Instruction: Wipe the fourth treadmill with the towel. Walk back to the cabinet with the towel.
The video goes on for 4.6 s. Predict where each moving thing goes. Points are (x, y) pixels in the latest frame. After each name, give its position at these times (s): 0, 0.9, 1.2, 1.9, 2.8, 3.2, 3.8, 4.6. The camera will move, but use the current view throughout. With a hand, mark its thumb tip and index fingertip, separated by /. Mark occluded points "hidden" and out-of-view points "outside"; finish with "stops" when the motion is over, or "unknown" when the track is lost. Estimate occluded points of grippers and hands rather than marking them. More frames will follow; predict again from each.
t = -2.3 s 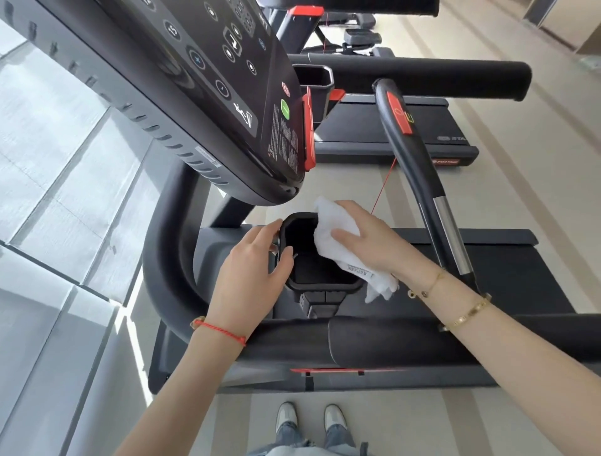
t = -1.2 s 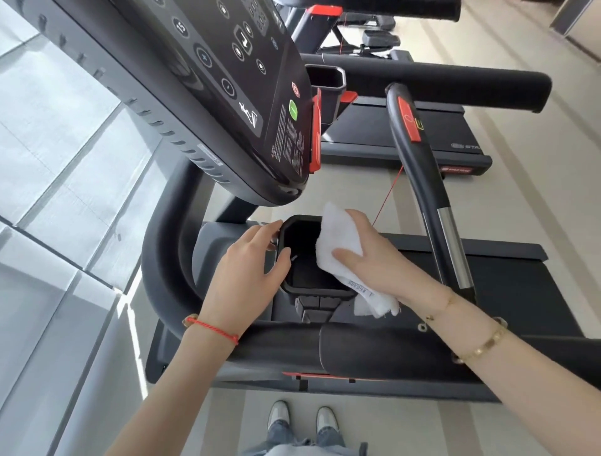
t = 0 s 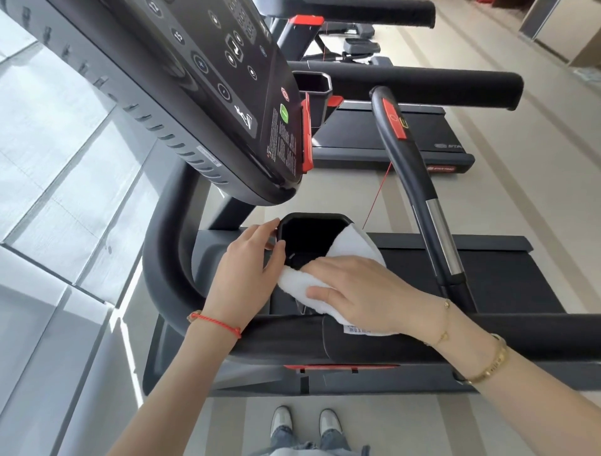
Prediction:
white towel: (340, 273) (344, 245) (357, 248) outside outside outside outside outside
left hand: (280, 242)/(279, 218) (282, 243)/(279, 216) (286, 246)/(284, 217) (493, 364)/(505, 331) outside outside outside outside
right hand: (307, 284)/(308, 280) (333, 228)/(334, 215) (357, 235)/(359, 216) outside outside outside outside outside

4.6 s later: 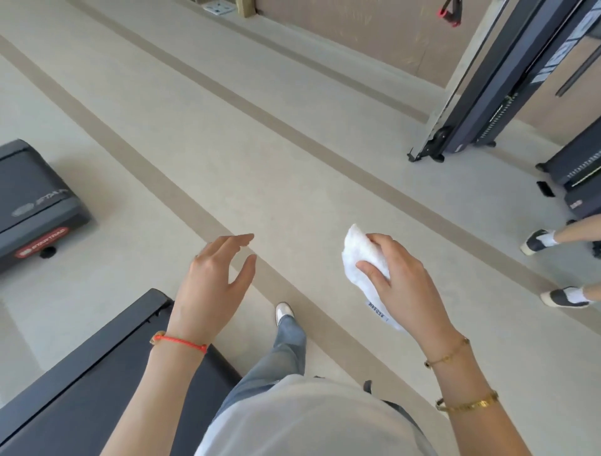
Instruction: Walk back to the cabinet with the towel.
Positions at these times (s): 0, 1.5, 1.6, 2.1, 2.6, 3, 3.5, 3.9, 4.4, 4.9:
white towel: (364, 266) outside outside outside outside outside outside outside outside outside
left hand: (249, 260)/(252, 240) outside outside outside outside outside outside outside outside outside
right hand: (364, 262)/(364, 245) outside outside outside outside outside outside outside outside outside

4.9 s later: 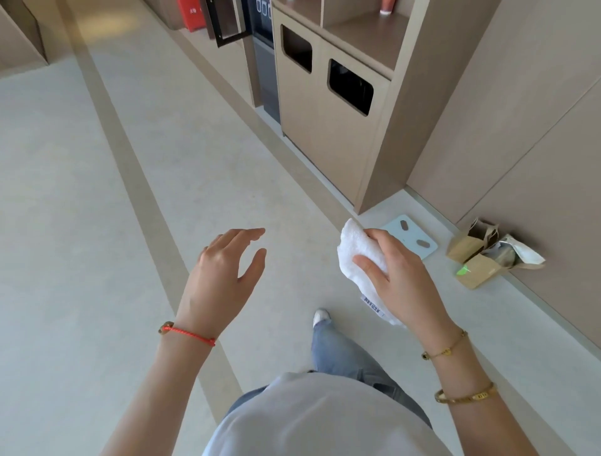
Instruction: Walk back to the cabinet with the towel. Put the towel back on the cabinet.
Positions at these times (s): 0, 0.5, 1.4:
white towel: (361, 263) (336, 110) (351, 27)
left hand: (258, 253)/(260, 234) (270, 92)/(271, 82) outside
right hand: (360, 255)/(360, 239) (336, 103)/(338, 96) (352, 20)/(360, 20)

